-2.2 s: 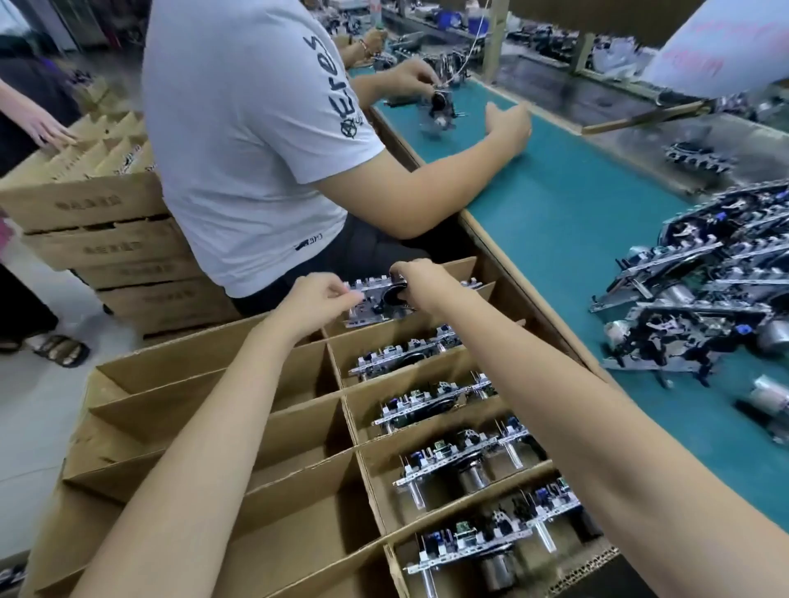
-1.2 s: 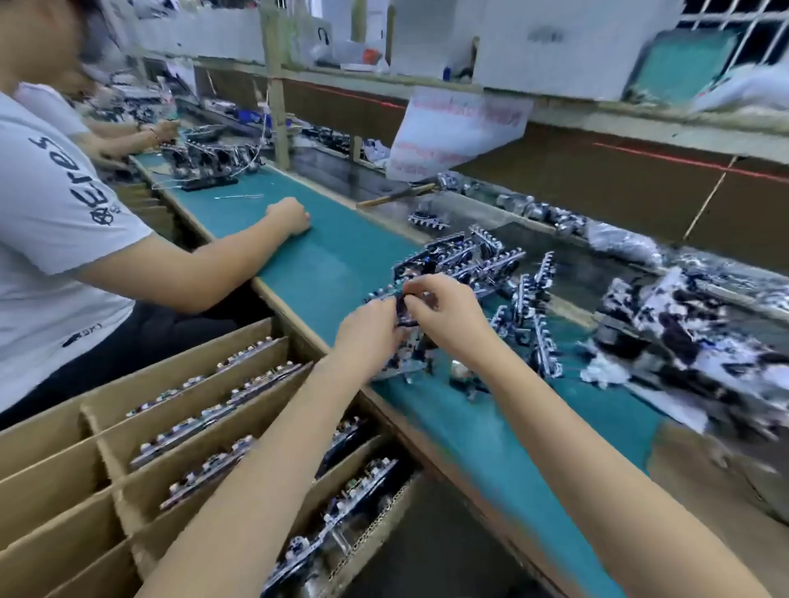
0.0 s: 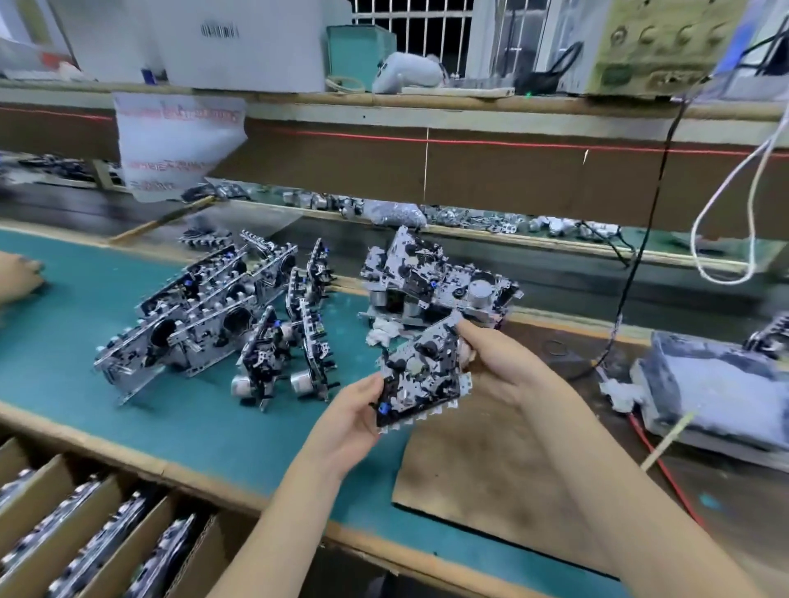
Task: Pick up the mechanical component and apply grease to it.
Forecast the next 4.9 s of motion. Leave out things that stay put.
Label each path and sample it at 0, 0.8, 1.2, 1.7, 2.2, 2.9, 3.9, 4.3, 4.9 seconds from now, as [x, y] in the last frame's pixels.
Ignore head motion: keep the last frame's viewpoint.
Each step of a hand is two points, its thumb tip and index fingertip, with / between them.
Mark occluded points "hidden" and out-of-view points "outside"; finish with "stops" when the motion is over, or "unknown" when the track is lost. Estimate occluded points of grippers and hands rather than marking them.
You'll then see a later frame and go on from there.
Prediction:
metal cassette mechanism: [420, 374] [400, 375] [400, 376] [401, 377] [401, 377] [410, 380] [409, 383] [430, 382] [431, 385]
wooden-handled grease brush: [663, 446] [663, 446] [663, 446] [663, 446] [663, 446] [663, 446] [663, 446] [655, 453] [686, 378]
black power cable with connector: [620, 314] [575, 319] [571, 316] [566, 315] [565, 317] [591, 323] [599, 320] stops
left hand: [387, 380]/[412, 373] [366, 381]/[385, 368] [364, 380]/[385, 367] [365, 381]/[385, 367] [364, 380]/[385, 367] [369, 380]/[389, 366] [374, 380]/[395, 370] [393, 376]/[415, 372] [393, 379]/[416, 373]
right hand: [448, 316]/[452, 338] [458, 348]/[480, 376] [463, 351]/[479, 375] [455, 355]/[475, 381] [462, 352]/[482, 380] [458, 340]/[464, 361] [428, 347]/[429, 305] [598, 427]/[629, 446] [700, 379]/[694, 383]

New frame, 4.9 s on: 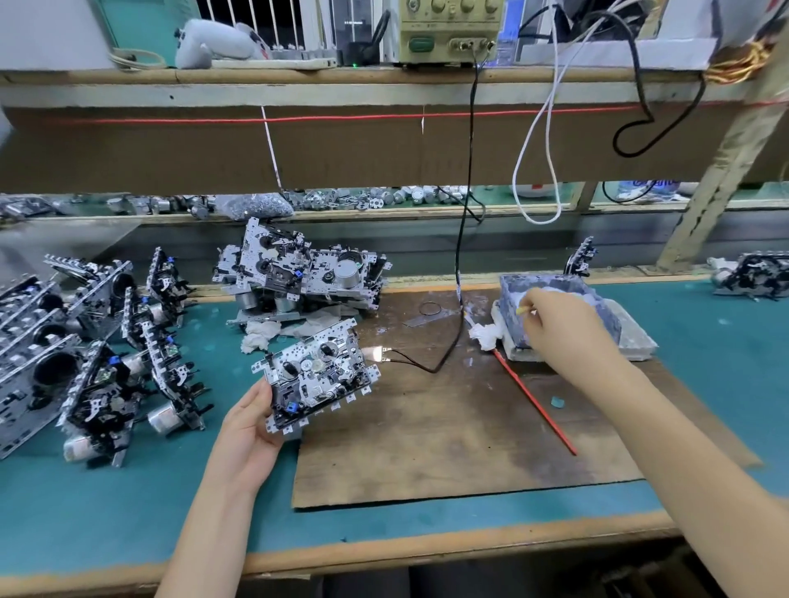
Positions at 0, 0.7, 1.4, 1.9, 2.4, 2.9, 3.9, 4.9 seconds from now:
metal cassette mechanism: [317, 376] [318, 377] [317, 379] [307, 382] [301, 382] [303, 375] stops
wooden-handled grease brush: [528, 308] [368, 343] [362, 346] [317, 339] [305, 322] [344, 361] [342, 372] [503, 355]
right hand: [533, 307]/[530, 311] [368, 346]/[346, 352] [360, 350]/[342, 357] [318, 398]/[302, 331] [306, 396]/[290, 318] [322, 355]/[326, 359] [332, 369]/[331, 368] [504, 358]/[496, 334]

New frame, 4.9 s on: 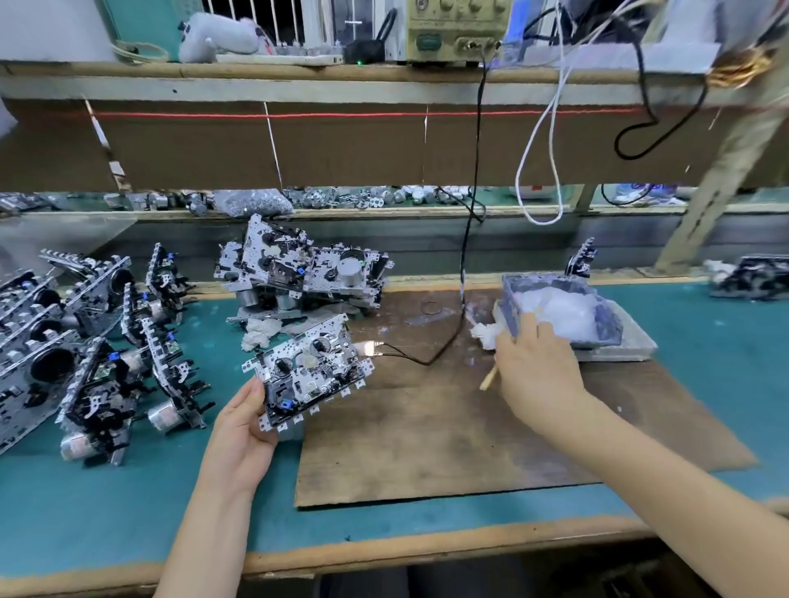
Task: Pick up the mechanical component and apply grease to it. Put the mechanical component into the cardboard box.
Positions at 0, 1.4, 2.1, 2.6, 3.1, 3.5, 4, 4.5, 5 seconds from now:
metal cassette mechanism: [309, 371] [344, 250] hidden hidden hidden [316, 343] [321, 352] [322, 355] [122, 416]
black power cable with connector: [462, 274] [424, 240] hidden hidden hidden [404, 245] [428, 250] [451, 260] [435, 263]
left hand: [266, 380]/[285, 368] [257, 373]/[268, 355] unknown
right hand: [508, 357]/[500, 333] [319, 275]/[323, 298] unknown

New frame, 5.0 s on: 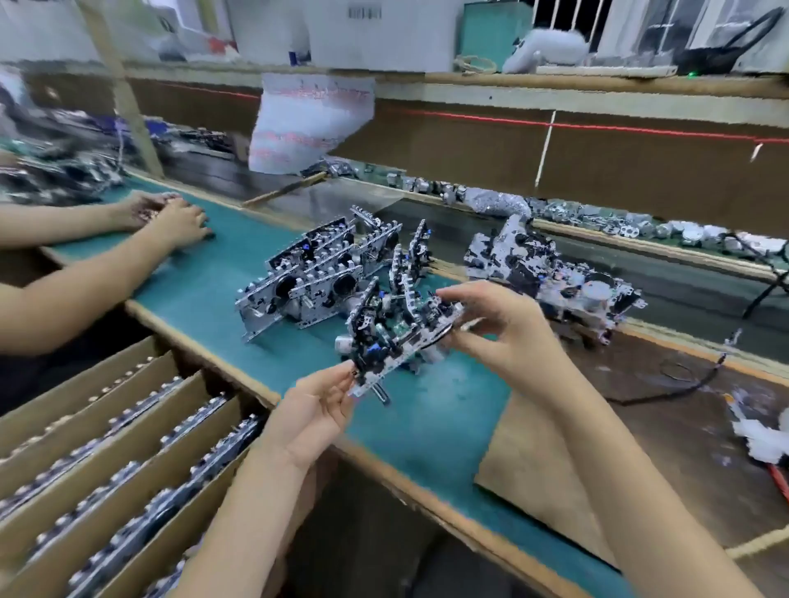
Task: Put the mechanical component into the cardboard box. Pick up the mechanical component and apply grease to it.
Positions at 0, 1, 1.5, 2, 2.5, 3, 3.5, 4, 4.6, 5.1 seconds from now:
metal cassette mechanism: [401, 339] outside outside hidden hidden hidden hidden hidden hidden hidden
metal cassette mechanism: [413, 302] [413, 302] [413, 302] [413, 302] [408, 314] [468, 319] [507, 356] [498, 366] stops
black power cable with connector: [743, 323] [743, 323] [743, 323] [743, 323] [743, 323] [743, 323] [743, 323] [742, 332] [714, 339] [721, 345]
right hand: [446, 333]/[429, 296] outside outside [260, 373]/[268, 393] [455, 349]/[455, 365] [494, 346]/[490, 323] [554, 334]/[544, 337] [555, 369]/[572, 371] [563, 350]/[584, 384] [560, 356]/[586, 391]

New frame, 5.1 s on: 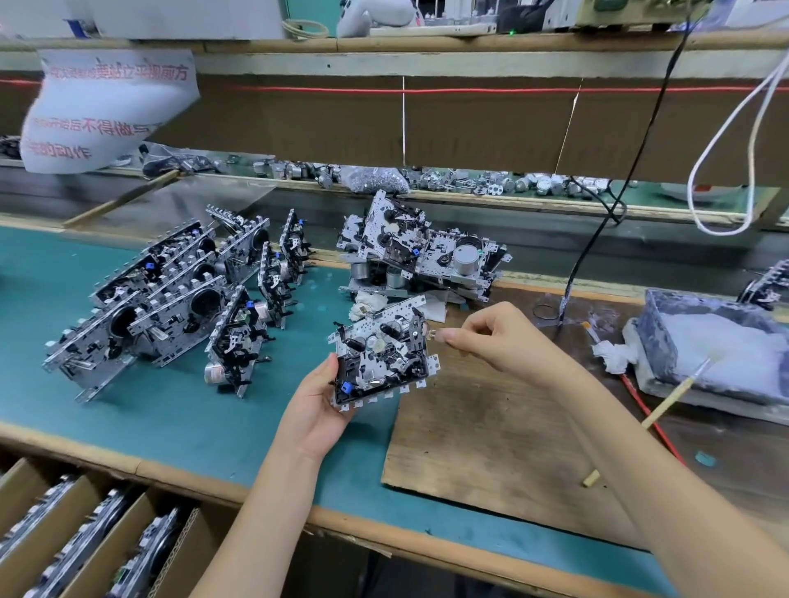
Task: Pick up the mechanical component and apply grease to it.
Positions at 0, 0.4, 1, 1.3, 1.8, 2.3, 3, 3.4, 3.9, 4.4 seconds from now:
metal cassette mechanism: [382, 354] [384, 353] [372, 359] [387, 355] [426, 357] [422, 363] stops
wooden-handled grease brush: [652, 418] [652, 418] [652, 418] [652, 418] [640, 417] [673, 321] [508, 335] [495, 337] [487, 339] [483, 339]
black power cable with connector: [570, 284] [571, 286] [589, 279] stops
left hand: [340, 353]/[364, 347] [341, 353]/[364, 345] [345, 352]/[374, 345] [348, 351]/[375, 347] [377, 351]/[402, 353] [372, 353]/[398, 353] [376, 357]/[392, 351] [371, 356]/[391, 352] [374, 354]/[396, 347] [376, 353]/[399, 348]
right hand: [438, 330]/[469, 356] [434, 330]/[462, 359] [375, 398]/[358, 285] [390, 345]/[394, 268] [645, 416]/[643, 422] [673, 314]/[673, 338] [473, 332]/[456, 333] [461, 336]/[448, 339] [457, 336]/[446, 343] [454, 338]/[441, 340]

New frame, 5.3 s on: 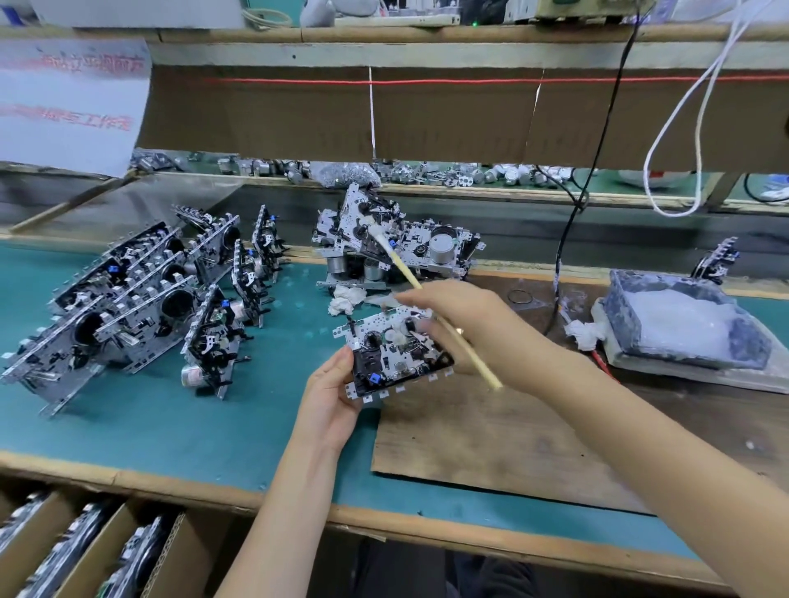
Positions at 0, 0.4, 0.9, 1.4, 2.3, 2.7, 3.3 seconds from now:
wooden-handled grease brush: [434, 305] [472, 344] [457, 349] [456, 351] [458, 350] [464, 338] [595, 392]
right hand: [401, 326]/[391, 290] [423, 329]/[424, 336] [422, 341]/[419, 346] [422, 343]/[415, 344] [418, 338]/[414, 336] [431, 328]/[420, 321] [614, 395]/[604, 375]

